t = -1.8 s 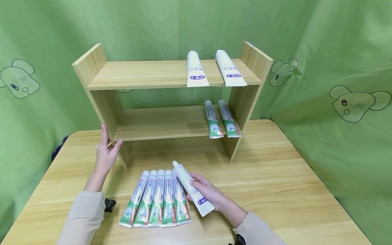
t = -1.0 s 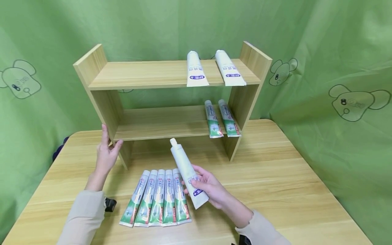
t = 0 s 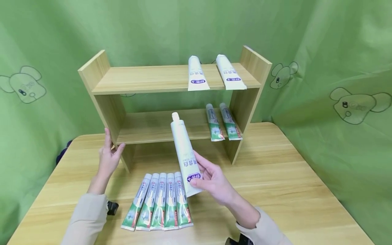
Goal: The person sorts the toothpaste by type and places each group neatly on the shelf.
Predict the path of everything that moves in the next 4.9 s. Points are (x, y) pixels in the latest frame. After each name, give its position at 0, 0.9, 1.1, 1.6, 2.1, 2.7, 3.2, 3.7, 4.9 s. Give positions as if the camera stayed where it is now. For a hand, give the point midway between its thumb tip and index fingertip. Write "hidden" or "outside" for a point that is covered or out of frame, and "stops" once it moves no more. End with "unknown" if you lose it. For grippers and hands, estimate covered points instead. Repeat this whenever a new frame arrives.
white toothpaste tube with purple logo: (186, 155) (176, 121) (174, 111) (169, 98) (169, 90) (166, 88) (163, 85) (161, 82) (158, 77)
right hand: (199, 165) (191, 131) (188, 120) (183, 105) (180, 97) (177, 97) (177, 95) (173, 93) (172, 89)

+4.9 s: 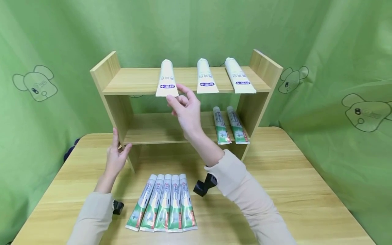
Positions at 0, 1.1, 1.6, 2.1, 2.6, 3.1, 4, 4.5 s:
right hand: (181, 91) (193, 115) (198, 132) (203, 150) (198, 169) (199, 182) (195, 187) (196, 186)

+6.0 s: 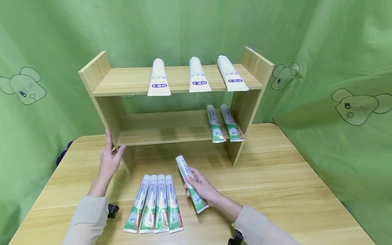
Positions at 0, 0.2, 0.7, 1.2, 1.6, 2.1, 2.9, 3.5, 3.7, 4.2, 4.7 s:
green and silver toothpaste tube: (192, 184) (191, 183) (191, 172) (197, 158) (197, 151) (197, 144) (199, 141) (198, 137) (199, 136) (201, 132) (201, 133)
right hand: (196, 172) (197, 171) (201, 168) (207, 159) (208, 152) (208, 149) (210, 146) (208, 147) (209, 146) (213, 148) (214, 148)

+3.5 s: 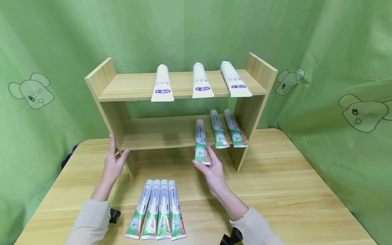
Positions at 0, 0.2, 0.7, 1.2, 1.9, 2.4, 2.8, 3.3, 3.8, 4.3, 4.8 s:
green and silver toothpaste tube: (202, 142) (202, 141) (205, 137) (204, 137) (205, 134) (205, 133) (204, 132) stops
right hand: (211, 152) (212, 151) (216, 153) (217, 153) (217, 151) (219, 147) (219, 145) (219, 144) (220, 145) (214, 157) (204, 166)

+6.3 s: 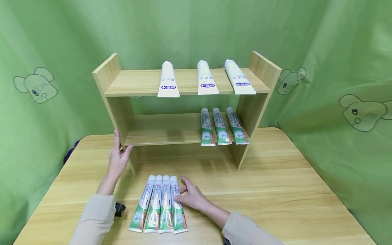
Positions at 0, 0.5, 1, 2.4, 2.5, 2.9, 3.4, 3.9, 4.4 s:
green and silver toothpaste tube: (177, 204) (177, 204) (177, 204) (182, 192) (182, 191) (183, 184) (183, 172) (190, 157) (191, 146)
right hand: (188, 186) (186, 188) (185, 189) (187, 184) (187, 184) (191, 179) (194, 173) (200, 158) (200, 151)

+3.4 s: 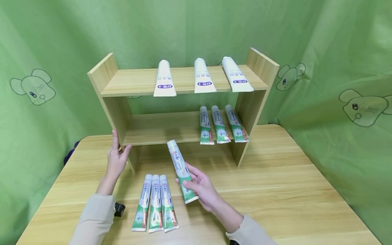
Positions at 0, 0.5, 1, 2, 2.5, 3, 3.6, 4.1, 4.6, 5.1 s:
green and silver toothpaste tube: (181, 171) (188, 156) (189, 145) (190, 137) (190, 133) (190, 130) (190, 128) stops
right hand: (193, 172) (199, 156) (199, 150) (198, 152) (197, 149) (196, 150) (196, 148) (199, 148) (195, 153) (190, 159)

